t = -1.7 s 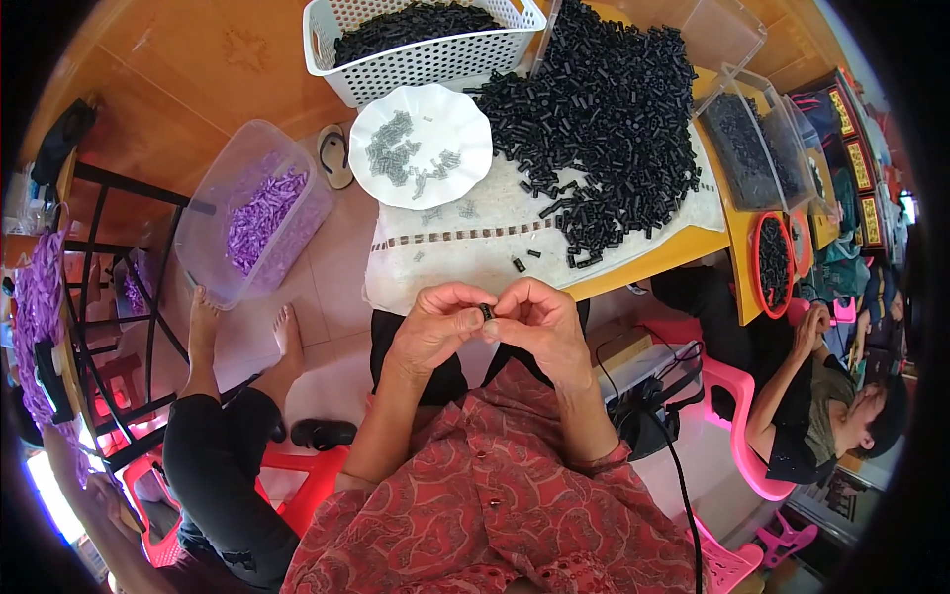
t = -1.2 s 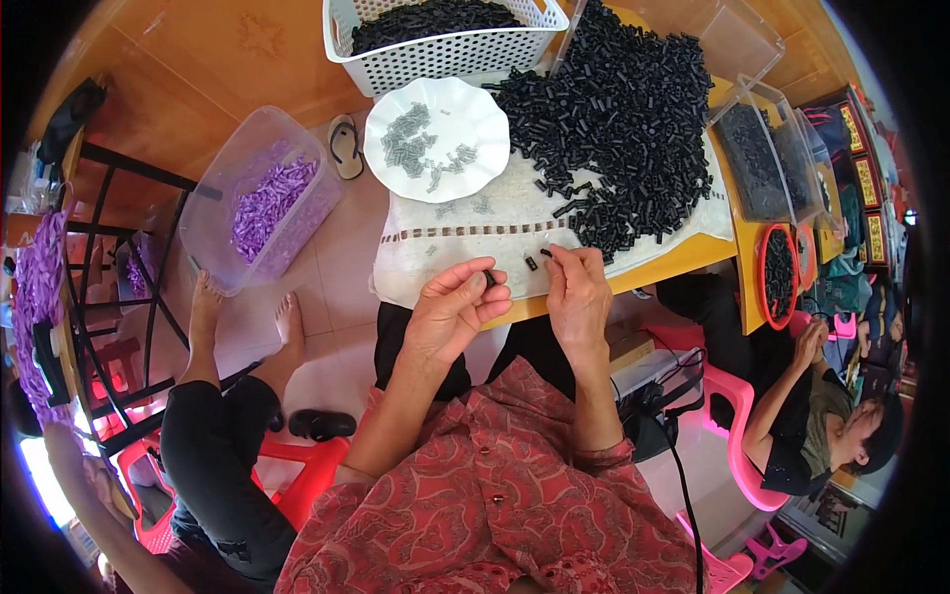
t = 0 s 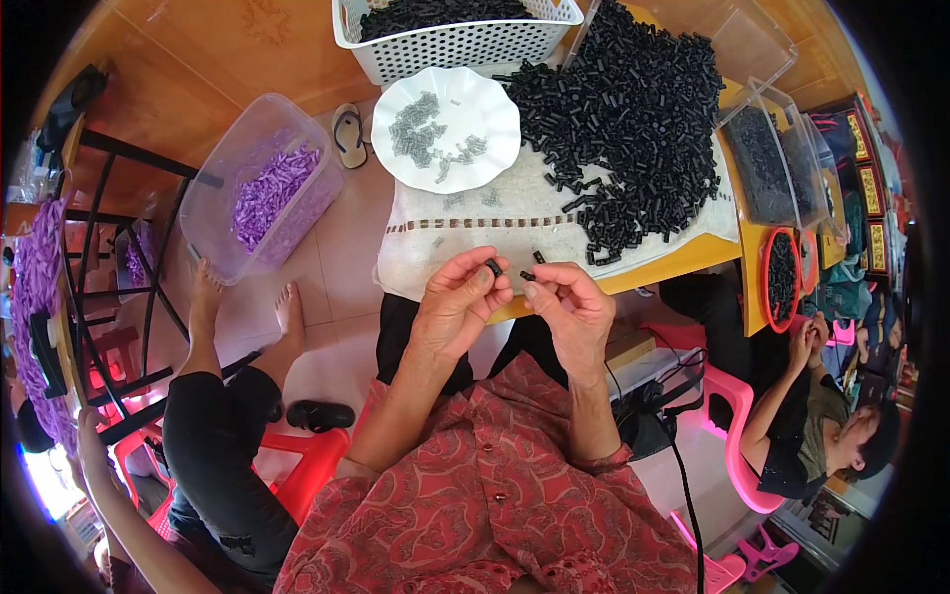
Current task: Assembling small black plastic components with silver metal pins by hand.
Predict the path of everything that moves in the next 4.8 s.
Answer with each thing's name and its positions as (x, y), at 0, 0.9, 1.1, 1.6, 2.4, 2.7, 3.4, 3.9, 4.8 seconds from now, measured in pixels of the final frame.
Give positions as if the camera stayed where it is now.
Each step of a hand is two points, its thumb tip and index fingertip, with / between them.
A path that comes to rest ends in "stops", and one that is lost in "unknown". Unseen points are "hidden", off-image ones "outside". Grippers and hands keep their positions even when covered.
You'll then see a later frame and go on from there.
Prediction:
small black plastic piece: (527, 275) (507, 279) (505, 279) stops
right hand: (532, 290)/(536, 271) (514, 293)/(517, 282) (511, 294)/(515, 283) stops

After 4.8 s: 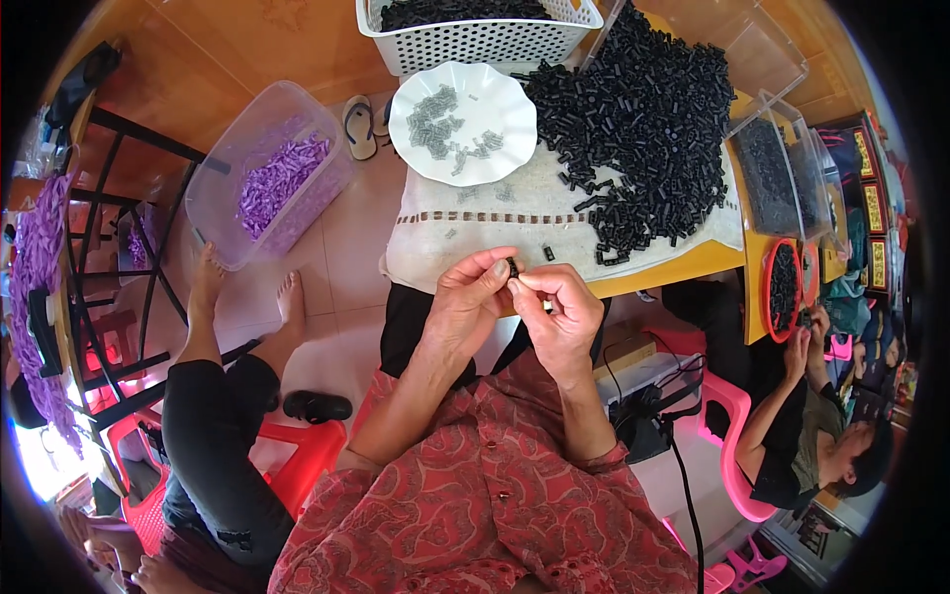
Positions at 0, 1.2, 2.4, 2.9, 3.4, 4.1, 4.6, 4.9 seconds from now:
small black plastic piece: (511, 267) (511, 269) (517, 280) (520, 284) (520, 287) (531, 287) (536, 287) (526, 282)
small black plastic piece: (514, 273) (516, 280) (519, 286) (520, 289) (520, 290) (531, 289) (536, 289) (528, 283)
left hand: (499, 266)/(511, 249) (492, 265)/(505, 250) (499, 278)/(513, 260) (502, 279)/(516, 261) (505, 279)/(521, 256) (523, 317)/(534, 262) (523, 312)/(530, 264) (511, 278)/(519, 248)
right hand: (516, 286)/(526, 280) (511, 290)/(528, 280) (515, 298)/(528, 297) (515, 299)/(538, 298) (515, 299)/(540, 272) (522, 302)/(547, 278) (528, 302)/(553, 281) (526, 298)/(535, 264)

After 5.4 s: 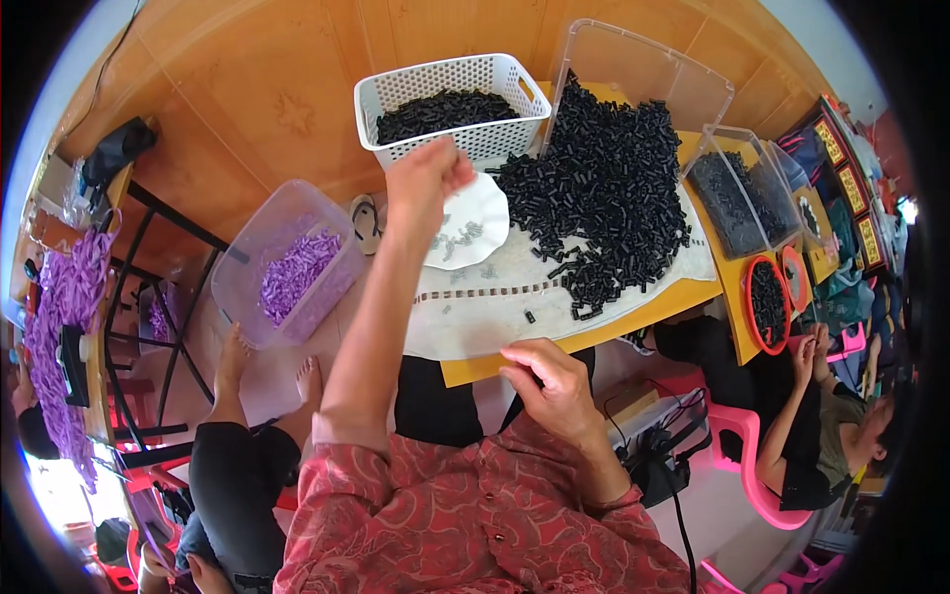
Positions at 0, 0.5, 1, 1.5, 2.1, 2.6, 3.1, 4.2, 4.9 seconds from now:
left hand: (454, 150)/(459, 143) (483, 243)/(489, 230) (512, 321)/(519, 308) (536, 396)/(551, 379) (520, 399)/(537, 381) (506, 406)/(527, 383) (506, 403)/(525, 382) (512, 407)/(528, 384) (516, 412)/(535, 391)
right hand: (513, 368)/(513, 349) (600, 427)/(595, 376) (496, 466)/(469, 414) (537, 493)/(499, 437) (639, 492)/(569, 344) (608, 293)/(608, 283) (589, 287)/(589, 258) (547, 310)/(543, 298) (563, 300)/(562, 290)

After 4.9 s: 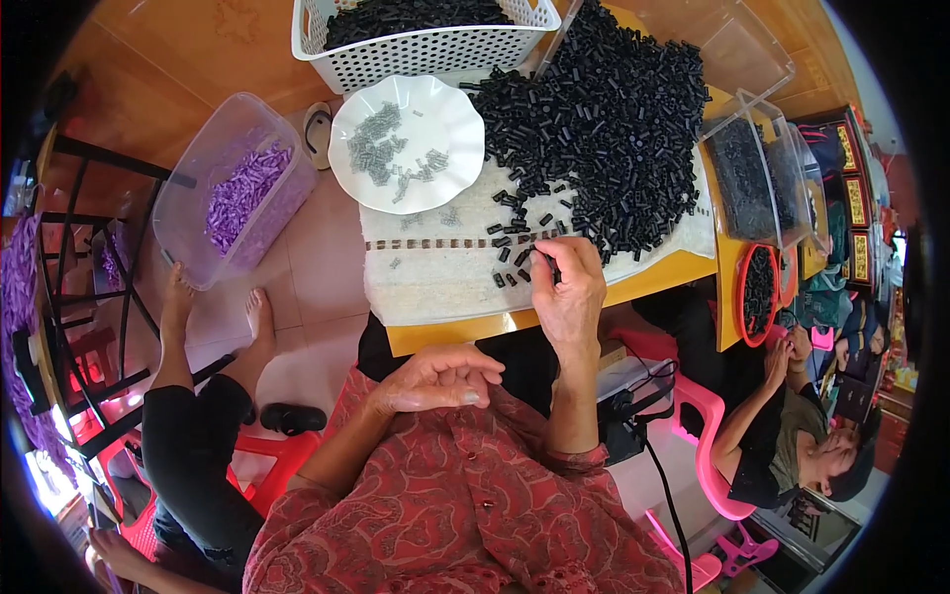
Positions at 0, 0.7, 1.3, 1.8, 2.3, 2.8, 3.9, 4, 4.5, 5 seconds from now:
small black plastic piece: (503, 254) (503, 254) (503, 254) (503, 254) (503, 254) hidden hidden hidden (482, 276) (480, 281)
small silver metal pin: hidden hidden hidden (474, 263) (476, 268) (480, 269) hidden hidden (507, 290) (499, 293)
left hand: (475, 393)/(499, 367) (451, 244)/(462, 226) (460, 238)/(462, 232) (466, 264)/(470, 257) (466, 271)/(475, 261) (467, 272)/(475, 256) (486, 276)/(491, 252) (484, 276)/(489, 254) (479, 289)/(484, 263) (477, 296)/(484, 266)
right hand: (544, 260)/(545, 249) (512, 271)/(517, 265) (538, 293)/(541, 286) (522, 295)/(526, 285) (526, 282)/(529, 273) (510, 269)/(519, 253) (514, 296)/(515, 292) (514, 297)/(516, 292) (513, 302)/(513, 294) (508, 305)/(509, 294)

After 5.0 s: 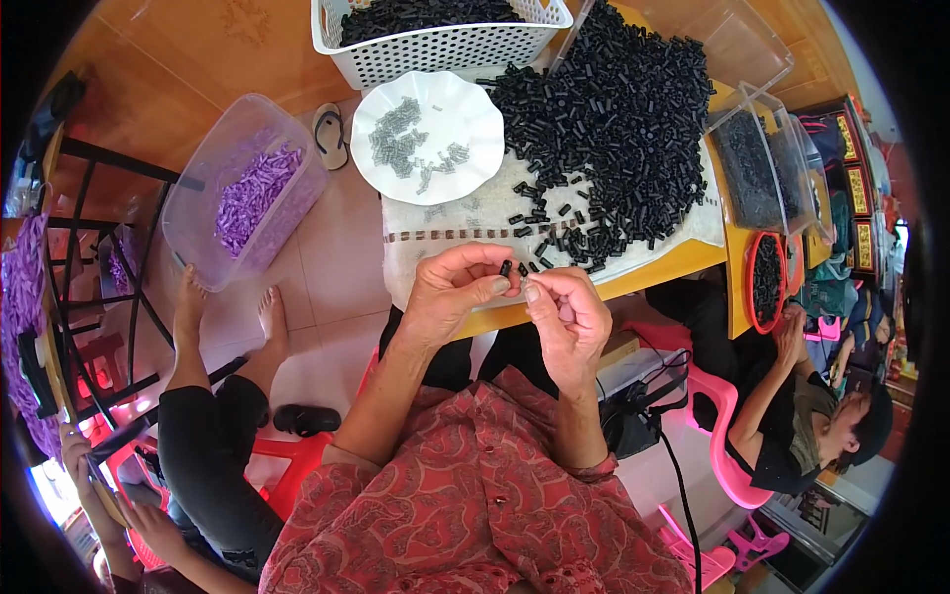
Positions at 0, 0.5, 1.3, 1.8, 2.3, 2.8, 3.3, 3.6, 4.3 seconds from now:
small black plastic piece: (505, 269) (509, 275) (514, 281) (516, 285) (515, 287) (490, 256) (497, 266) stops
small black plastic piece: (533, 267) (533, 267) (533, 267) (533, 267) (533, 267) (533, 267) (533, 266) (537, 266) (523, 286)
left hand: (502, 283)/(508, 254) (508, 292)/(512, 264) (507, 292)/(516, 268) (505, 294)/(523, 274) (506, 293)/(522, 274) (482, 267)/(491, 247) (489, 273)/(495, 252) (490, 273)/(497, 254) (486, 266)/(503, 251)
right hand: (533, 291)/(534, 280) (528, 292)/(530, 283) (532, 291)/(536, 282) (531, 292)/(538, 284) (531, 296)/(536, 290) (560, 284)/(564, 278) (540, 276)/(542, 266) (543, 276)/(548, 267) (529, 299)/(532, 285)

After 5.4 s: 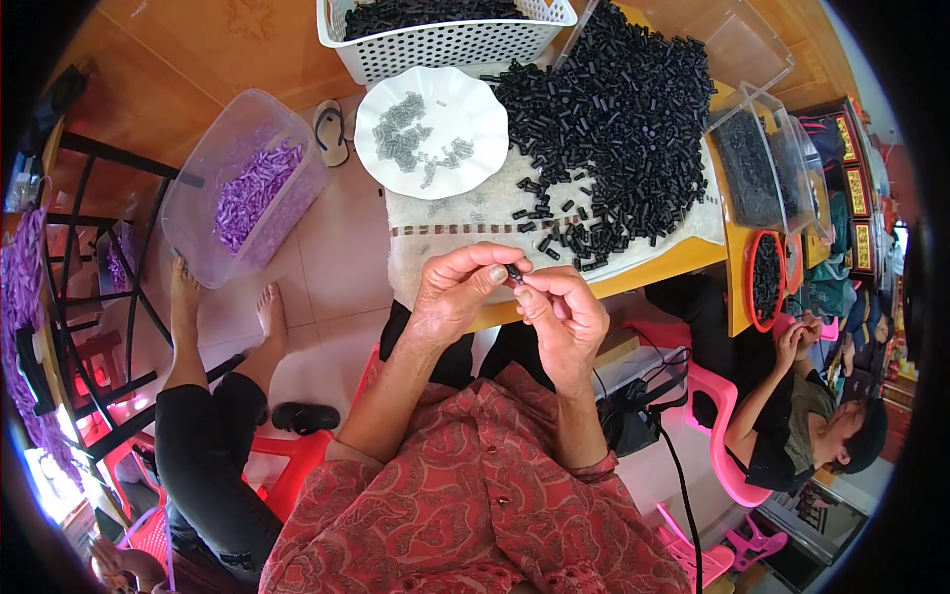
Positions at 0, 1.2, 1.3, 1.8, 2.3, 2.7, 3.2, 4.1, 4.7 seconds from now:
small black plastic piece: (512, 272) (517, 282) (519, 281) (525, 280) (530, 279) hidden hidden hidden hidden
left hand: (498, 269)/(516, 254) (508, 279)/(524, 242) (510, 278)/(526, 244) (519, 314)/(532, 256) (521, 307)/(534, 261) (502, 263)/(511, 235) outside (502, 256)/(501, 247) (504, 264)/(508, 255)
right hand: (523, 294)/(529, 282) (512, 304)/(527, 265) (512, 303)/(528, 268) (518, 302)/(542, 268) (524, 294)/(546, 271) (519, 290)/(530, 257) (550, 283)/(556, 264) (551, 255)/(556, 242) (548, 247)/(549, 232)

